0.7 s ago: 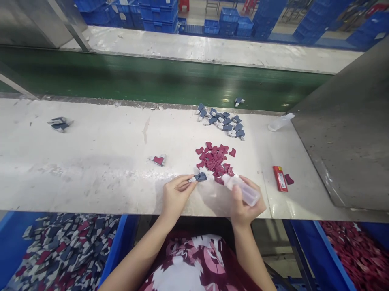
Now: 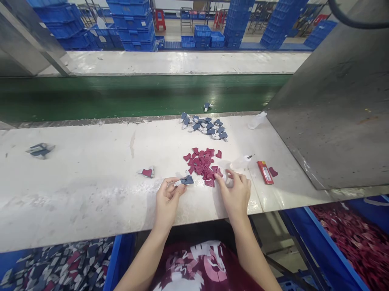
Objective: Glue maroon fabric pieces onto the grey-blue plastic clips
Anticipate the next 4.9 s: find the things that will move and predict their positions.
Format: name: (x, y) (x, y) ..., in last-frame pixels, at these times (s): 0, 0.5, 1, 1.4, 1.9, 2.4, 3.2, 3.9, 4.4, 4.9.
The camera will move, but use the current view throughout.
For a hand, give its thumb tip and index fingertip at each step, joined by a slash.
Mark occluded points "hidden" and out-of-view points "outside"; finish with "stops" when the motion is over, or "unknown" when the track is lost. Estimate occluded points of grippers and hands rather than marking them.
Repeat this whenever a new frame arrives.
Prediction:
grey-blue plastic clip: (187, 180) (192, 180) (194, 182) (194, 183) (194, 183) (195, 187) (197, 176) (215, 174) (213, 181) (207, 180)
maroon fabric piece: (210, 183) (198, 184) (195, 186) (195, 186) (196, 186) (195, 191) (195, 180) (214, 180) (211, 185) (205, 182)
grey-blue plastic clip: (207, 107) (207, 107) (207, 107) (207, 107) (207, 107) (207, 107) (207, 107) (155, 109) (180, 162) (193, 192)
left hand: (186, 184)/(179, 182) (188, 185)/(187, 177) (191, 189)/(190, 181) (194, 190)/(192, 182) (193, 189)/(190, 182) (198, 194)/(194, 184) (181, 163)/(181, 159) (153, 114)/(154, 112) (176, 167)/(180, 163) (198, 196)/(195, 178)
right hand: (220, 174)/(225, 172) (199, 183)/(202, 179) (197, 184)/(201, 184) (197, 184)/(200, 184) (203, 187)/(200, 181) (202, 190)/(199, 181) (204, 176)/(200, 172) (222, 175)/(215, 169) (219, 179)/(213, 172) (209, 181)/(208, 174)

